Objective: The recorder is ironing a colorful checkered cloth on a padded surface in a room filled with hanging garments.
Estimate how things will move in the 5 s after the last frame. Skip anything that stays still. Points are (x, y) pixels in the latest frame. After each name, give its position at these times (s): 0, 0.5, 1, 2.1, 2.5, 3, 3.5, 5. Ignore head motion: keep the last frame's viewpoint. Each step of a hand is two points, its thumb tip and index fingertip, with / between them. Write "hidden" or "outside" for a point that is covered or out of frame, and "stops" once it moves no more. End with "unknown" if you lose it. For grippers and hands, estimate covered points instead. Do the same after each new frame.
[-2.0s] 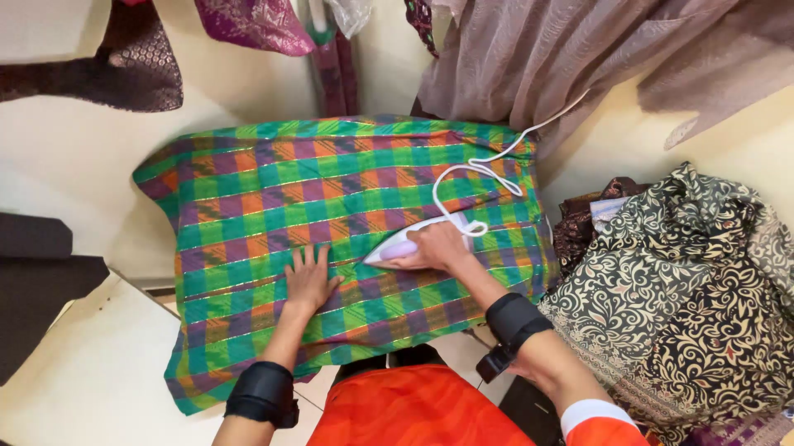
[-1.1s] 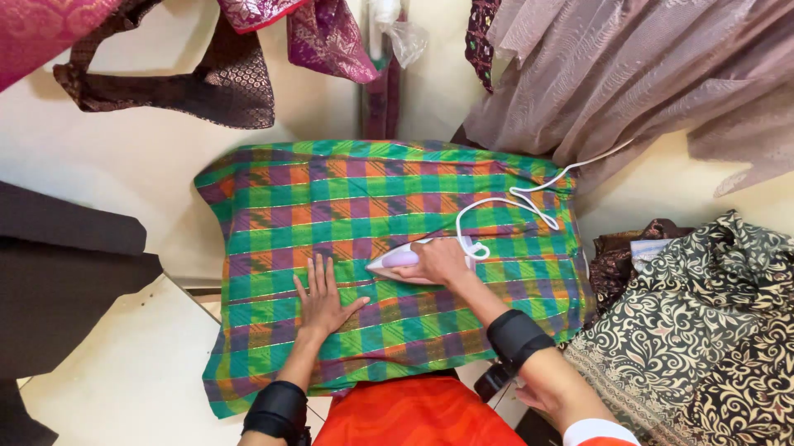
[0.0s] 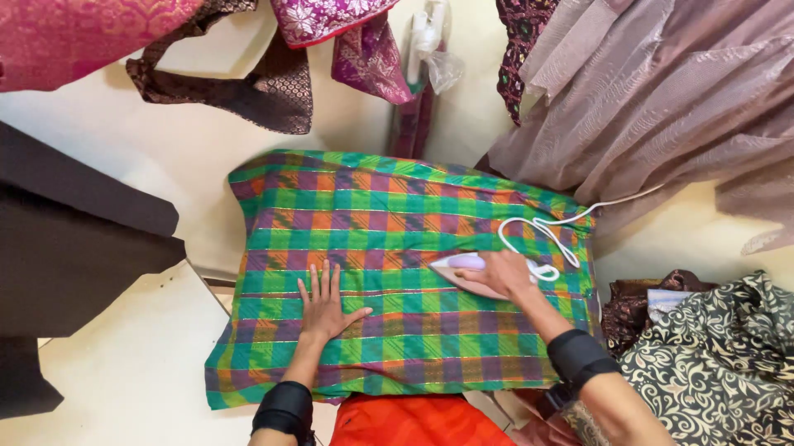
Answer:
white and lilac clothes iron: (481, 273) (401, 269) (467, 274) (371, 260) (344, 259) (349, 252) (375, 240) (302, 216)
left hand: (371, 312)/(333, 264) (362, 298)/(322, 268) (321, 298)/(272, 269) (317, 297)/(262, 272) (316, 297)/(260, 273) (315, 295)/(259, 271) (313, 295)/(260, 269) (319, 295)/(271, 263)
right hand: (458, 277)/(481, 262) (379, 271)/(406, 258) (444, 276)/(466, 261) (349, 265)/(376, 249) (320, 266)/(346, 248) (326, 256)/(352, 239) (353, 244)/(377, 228) (278, 215)/(311, 206)

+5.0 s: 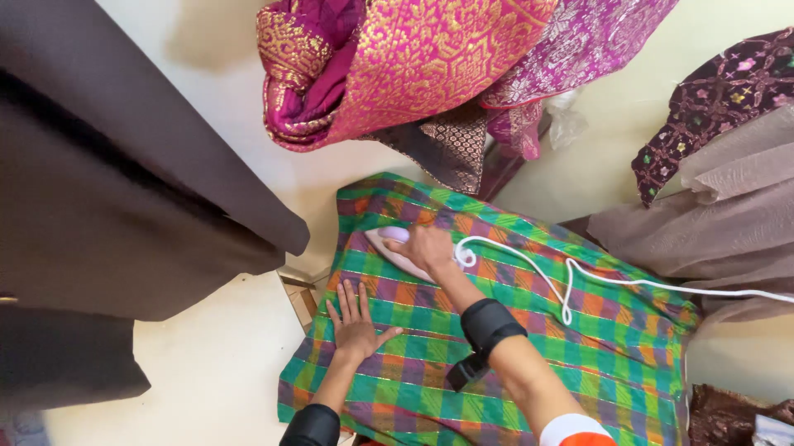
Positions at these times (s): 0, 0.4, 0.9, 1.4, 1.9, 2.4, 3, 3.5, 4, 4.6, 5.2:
white and lilac clothes iron: (407, 248) (495, 268) (448, 241) (528, 265) (463, 241) (501, 251) (440, 231) (512, 245) (456, 232) (572, 269) (583, 278)
left hand: (401, 330)/(359, 283) (397, 331)/(355, 285) (396, 332)/(353, 286) (391, 330)/(351, 281) (397, 334)/(353, 287) (392, 331)/(350, 284) (411, 297)/(369, 271) (445, 269)/(424, 240) (450, 269)/(424, 242) (447, 270)/(424, 243) (518, 311)/(495, 274)
right hand: (387, 243)/(416, 239) (476, 265)/(501, 257) (426, 236)/(447, 221) (508, 262)/(532, 255) (439, 238)/(455, 219) (482, 246)/(506, 237) (419, 231)/(436, 216) (492, 239)/(514, 230) (438, 229)/(458, 216) (556, 263)/(575, 257) (565, 276)/(583, 270)

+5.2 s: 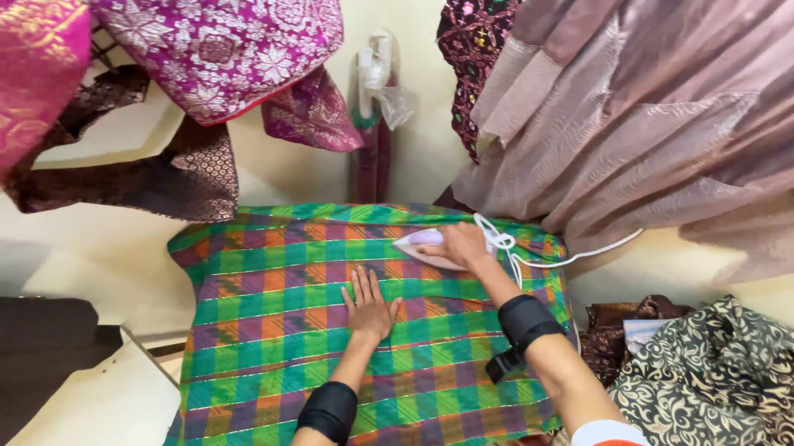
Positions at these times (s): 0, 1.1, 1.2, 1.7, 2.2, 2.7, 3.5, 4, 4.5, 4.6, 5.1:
white and lilac clothes iron: (439, 247) (525, 259) (513, 258) (494, 257) (508, 278) (563, 291) (574, 312) (545, 319) (547, 340) (564, 337) (533, 377)
left hand: (400, 298)/(368, 270) (433, 308)/(404, 273) (434, 307)/(405, 272) (435, 307)/(400, 272) (436, 307)/(402, 271) (438, 308)/(404, 271) (455, 323)/(447, 292) (450, 331)/(450, 299) (440, 330)/(438, 300) (439, 329)/(436, 299) (432, 332)/(428, 301)
right hand: (419, 251)/(441, 237) (506, 260)/(528, 256) (492, 258)/(515, 252) (473, 258)/(497, 251) (489, 278)/(508, 269) (541, 289)/(563, 285) (558, 319)/(568, 308) (533, 329)/(547, 310) (530, 353)/(546, 335) (549, 343)/(565, 330) (513, 395)/(530, 373)

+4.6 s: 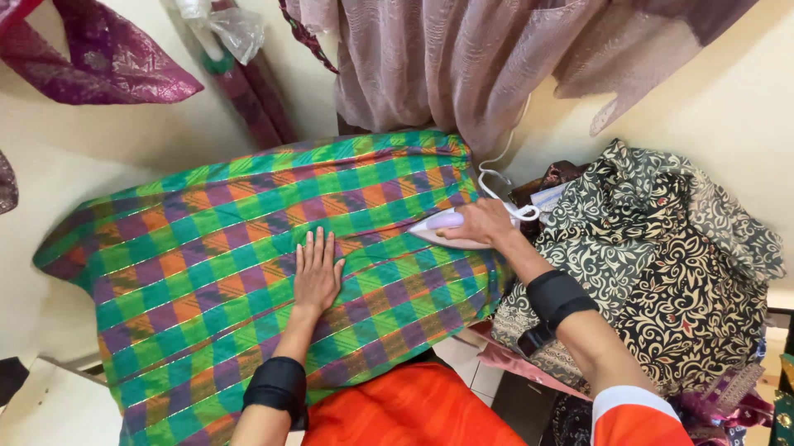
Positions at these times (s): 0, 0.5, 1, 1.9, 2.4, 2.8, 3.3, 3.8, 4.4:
white and lilac clothes iron: (457, 227) (435, 273) (421, 298) (447, 277) (445, 274) (427, 261) (401, 241) (412, 209) (424, 184)
left hand: (343, 259)/(329, 232) (338, 264)/(325, 236) (346, 280)/(327, 249) (361, 300)/(335, 267) (359, 303)/(335, 268) (341, 297)/(309, 268) (325, 254)/(298, 233) (324, 237)/(294, 217) (313, 243)/(284, 220)
right hand: (441, 236)/(459, 220) (418, 294)/(434, 270) (414, 325)/(425, 297) (436, 307)/(455, 280) (431, 303)/(451, 278) (406, 282)/(429, 257) (381, 253)/(402, 231) (389, 226)/(414, 208) (401, 191)/(428, 180)

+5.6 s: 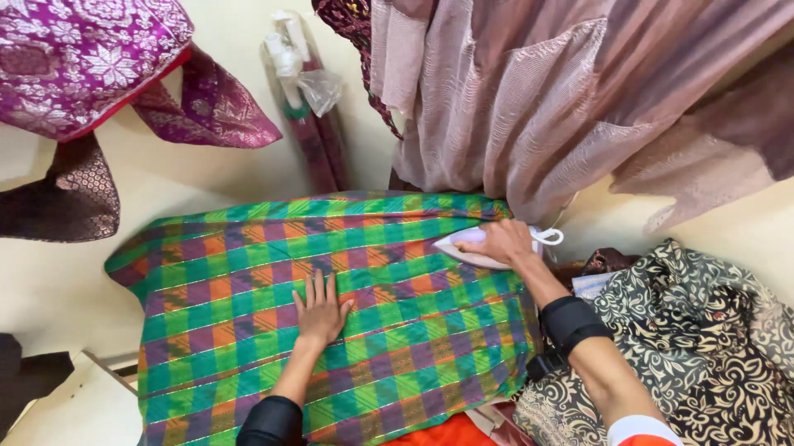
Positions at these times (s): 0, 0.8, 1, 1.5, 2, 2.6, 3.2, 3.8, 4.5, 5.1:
white and lilac clothes iron: (483, 244) (453, 233) (414, 231) (431, 220) (441, 214) (398, 221) (394, 220) (422, 216) (438, 209) (422, 212)
left hand: (352, 300)/(329, 273) (358, 276)/(337, 246) (357, 278)/(335, 248) stops
right hand: (456, 248)/(481, 235) (428, 236)/(460, 226) (389, 237)/(421, 224) (406, 222)/(435, 210) (415, 219)/(443, 207) (371, 227)/(402, 214) (368, 222)/(402, 212) (397, 216)/(428, 209) (413, 207)/(441, 201) (402, 217)/(429, 204)

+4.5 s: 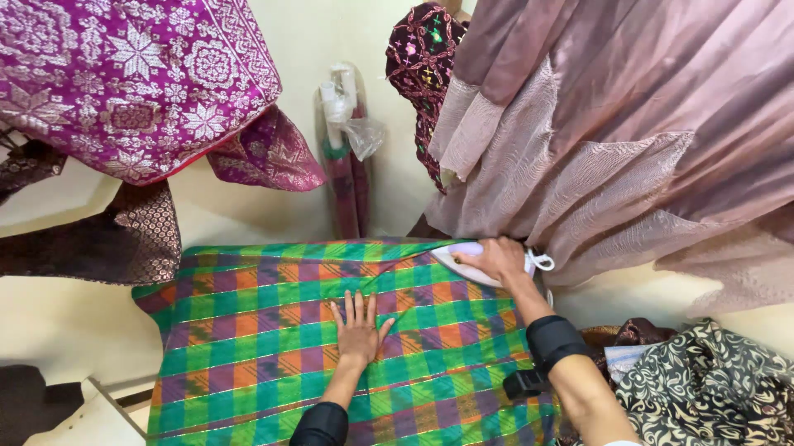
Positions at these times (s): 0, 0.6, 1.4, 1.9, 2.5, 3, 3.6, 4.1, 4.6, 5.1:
white and lilac clothes iron: (479, 261) (463, 263) (469, 265) (439, 276) (424, 278) (470, 280) (420, 284) (428, 262) (370, 263) (347, 263)
left hand: (392, 320)/(370, 292) (391, 322)/(369, 294) (391, 322)/(369, 293) (392, 324)/(369, 294) (341, 344)/(312, 313) (322, 351)/(286, 320) (325, 349)/(290, 318) (324, 351)/(288, 321) (319, 352)/(285, 322) (295, 356)/(259, 324)
right hand: (455, 258)/(481, 252) (443, 266)/(469, 254) (446, 270)/(470, 259) (412, 279)/(440, 269) (395, 280)/(425, 267) (444, 280)/(472, 272) (390, 288)/(424, 274) (404, 256)/(431, 249) (344, 265)/(379, 254) (320, 267)/(356, 253)

